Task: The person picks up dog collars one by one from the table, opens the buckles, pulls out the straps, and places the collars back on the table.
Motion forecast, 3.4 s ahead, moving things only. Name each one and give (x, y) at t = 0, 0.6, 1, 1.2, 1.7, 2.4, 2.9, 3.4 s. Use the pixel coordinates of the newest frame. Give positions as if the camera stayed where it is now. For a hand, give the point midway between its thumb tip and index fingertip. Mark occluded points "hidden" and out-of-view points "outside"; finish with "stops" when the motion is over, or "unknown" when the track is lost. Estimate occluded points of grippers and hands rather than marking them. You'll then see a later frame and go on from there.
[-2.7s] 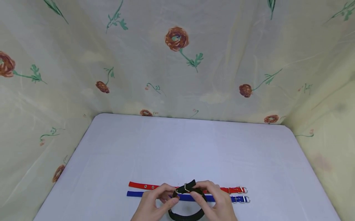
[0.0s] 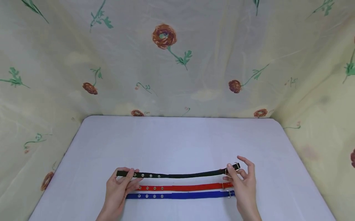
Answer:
left hand: (142, 165) (143, 167) (143, 173) stops
right hand: (237, 156) (236, 158) (232, 165) stops

